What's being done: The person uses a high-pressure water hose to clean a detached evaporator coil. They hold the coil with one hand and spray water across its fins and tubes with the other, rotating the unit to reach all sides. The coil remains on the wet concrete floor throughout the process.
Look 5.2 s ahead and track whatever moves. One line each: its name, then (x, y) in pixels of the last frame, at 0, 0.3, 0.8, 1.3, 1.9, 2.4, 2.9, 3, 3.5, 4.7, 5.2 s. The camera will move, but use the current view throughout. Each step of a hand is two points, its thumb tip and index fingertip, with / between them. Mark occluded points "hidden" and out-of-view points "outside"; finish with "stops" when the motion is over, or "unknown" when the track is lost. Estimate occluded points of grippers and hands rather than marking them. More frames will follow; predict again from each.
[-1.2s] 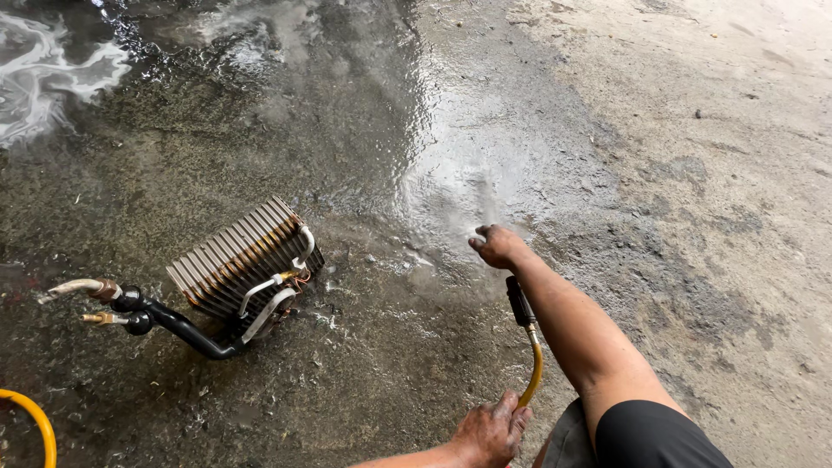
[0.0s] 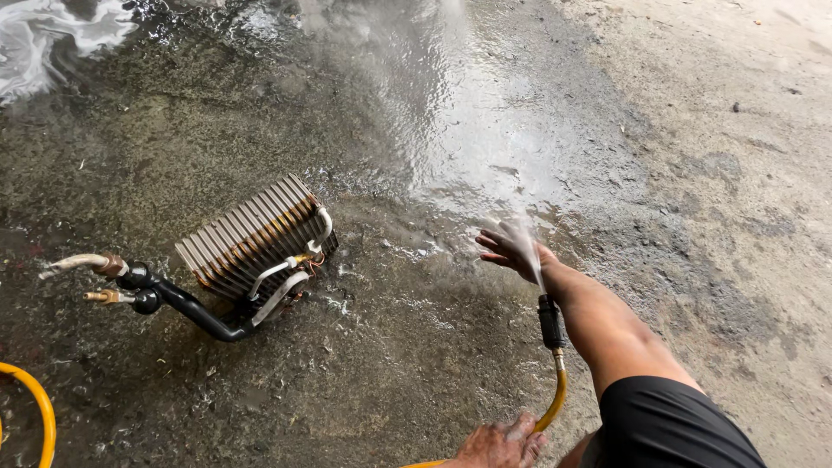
yellow hose with black spray nozzle: (550, 322) (529, 309) (524, 310) (522, 307) (452, 241) (480, 262) (459, 275) (449, 272) (448, 278) (451, 280) (473, 258)
left hand: (539, 438)/(526, 435) (531, 419)/(522, 420) (526, 418)/(517, 417) (521, 410)/(515, 411) (482, 323)/(475, 330) (370, 180)/(375, 187) (327, 183)/(328, 182) (328, 185)/(330, 181) (324, 194)/(318, 187) (263, 285)/(240, 206) (265, 269)/(224, 202)
right hand: (519, 238)/(486, 238) (523, 239)/(486, 240) (515, 237)/(491, 214) (491, 223)/(497, 216) (445, 246)/(453, 228) (500, 279)/(481, 252) (467, 299)/(423, 260) (475, 299)/(449, 256) (454, 300)/(445, 257) (437, 281)/(434, 278) (463, 259)/(469, 263)

